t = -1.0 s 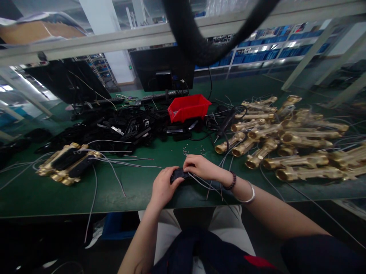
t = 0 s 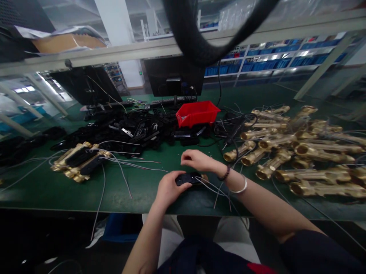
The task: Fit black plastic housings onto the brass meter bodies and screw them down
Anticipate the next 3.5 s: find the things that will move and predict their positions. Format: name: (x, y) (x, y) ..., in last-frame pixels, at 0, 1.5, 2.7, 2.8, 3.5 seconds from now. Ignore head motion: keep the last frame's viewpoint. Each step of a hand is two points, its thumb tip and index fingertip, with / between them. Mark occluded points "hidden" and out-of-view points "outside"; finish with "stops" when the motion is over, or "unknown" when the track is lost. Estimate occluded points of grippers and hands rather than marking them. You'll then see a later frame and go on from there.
black corded electric screwdriver: (234, 131) (229, 123) (204, 138) (204, 138) (195, 140)
right hand: (183, 163)/(183, 164) (226, 117)/(230, 117) (187, 150)/(191, 143) (187, 150)/(190, 144) (176, 153)/(176, 144)

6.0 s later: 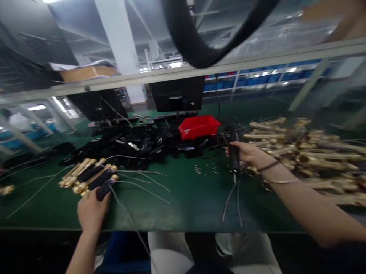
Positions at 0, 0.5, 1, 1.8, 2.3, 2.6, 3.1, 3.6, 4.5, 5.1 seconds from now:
brass meter body with black housing fitted: (104, 189) (99, 187) (92, 185) stops
black corded electric screwdriver: hidden (226, 140) (231, 147) stops
brass meter body with grey wires: hidden hidden (276, 152) (242, 173) (199, 198) (194, 197) (202, 200) stops
black plastic housing: hidden hidden hidden hidden hidden hidden hidden (165, 158) (195, 194) (169, 191)

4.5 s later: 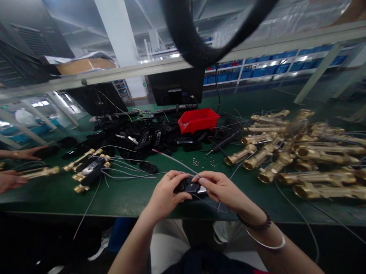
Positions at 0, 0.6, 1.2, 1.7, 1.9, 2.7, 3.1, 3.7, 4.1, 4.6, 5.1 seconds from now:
black plastic housing: (188, 185) (163, 183) (168, 186) (172, 189) (172, 190) (189, 187) (199, 182) (202, 170) (214, 163) (219, 163) (209, 167)
left hand: (192, 193)/(188, 178) (152, 171)/(166, 171) (158, 179)/(171, 182) (163, 182)/(176, 187) (162, 182)/(176, 187) (194, 191)/(187, 177) (207, 188)/(199, 175) (194, 163)/(196, 156) (210, 188)/(210, 178) (205, 174)/(209, 182) (209, 183)/(210, 180)
right hand: (199, 179)/(193, 183) (223, 182)/(218, 181) (212, 184)/(205, 181) (199, 187)/(194, 183) (200, 187)/(194, 182) (202, 179)/(194, 185) (214, 163)/(213, 168) (209, 181)/(206, 165) (221, 170)/(216, 169) (224, 172)/(218, 168) (216, 179)/(213, 169)

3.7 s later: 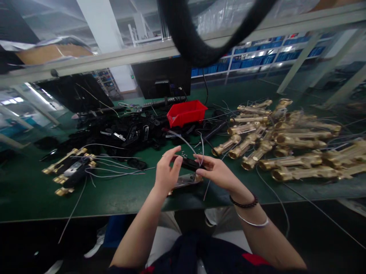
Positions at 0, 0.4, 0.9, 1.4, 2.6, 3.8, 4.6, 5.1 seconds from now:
black plastic housing: (188, 163) (199, 155) (204, 155) (195, 159) (181, 179) (183, 181) (182, 174) (181, 174)
left hand: (179, 157)/(181, 150) (197, 179)/(197, 170) (191, 166)/(195, 174) (195, 175)/(197, 172) (172, 184)/(174, 174) (171, 186)/(175, 179) (172, 177)/(175, 174) (171, 178)/(175, 174)
right hand: (194, 174)/(191, 158) (205, 162)/(202, 161) (208, 163)/(203, 159) (201, 171)/(198, 161) (190, 183)/(187, 174) (193, 181)/(186, 177) (189, 175)/(185, 173) (190, 175)/(187, 173)

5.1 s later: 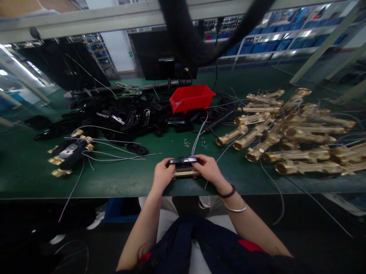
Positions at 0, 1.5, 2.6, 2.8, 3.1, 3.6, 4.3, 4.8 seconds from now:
brass meter body with grey wires: (184, 172) (185, 178) (193, 177) (192, 177) (192, 177) (189, 178) (190, 177) (189, 175)
black plastic housing: (183, 161) (185, 175) (188, 174) (188, 174) (188, 174) (187, 175) (188, 170) (185, 164)
left hand: (172, 164)/(176, 161) (172, 169)/(179, 166) (183, 179)/(184, 169) (184, 180)/(184, 169) (184, 179)/(184, 171) (185, 179)/(184, 170) (179, 171)/(179, 165) (175, 170)/(176, 158)
right hand: (192, 163)/(189, 161) (195, 179)/(190, 179) (196, 153)/(192, 154) (193, 151)/(194, 148) (196, 149)/(193, 148) (193, 171)/(191, 170) (196, 175)/(190, 166) (195, 170)/(188, 161)

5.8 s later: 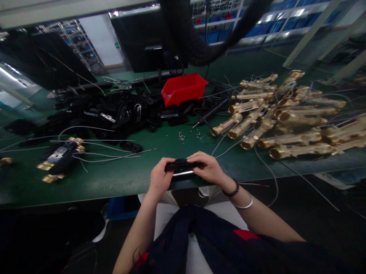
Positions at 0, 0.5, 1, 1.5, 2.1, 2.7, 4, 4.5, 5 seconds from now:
black corded electric screwdriver: (214, 111) (214, 111) (214, 111) (214, 111) (214, 111) (214, 111) (213, 106) (220, 92) (250, 105)
left hand: (169, 169)/(174, 162) (167, 173)/(176, 164) (169, 167)/(175, 162) (179, 173)/(179, 162) (180, 172)/(179, 163) (179, 173)/(178, 163) (178, 172)/(175, 156) (177, 173)/(176, 157) (181, 173)/(178, 160)
right hand: (195, 167)/(187, 164) (193, 173)/(188, 168) (194, 175)/(187, 172) (194, 163)/(192, 165) (191, 153)/(188, 154) (184, 143)/(185, 144) (210, 97)/(214, 93) (212, 92)/(214, 90) (220, 123)/(223, 104)

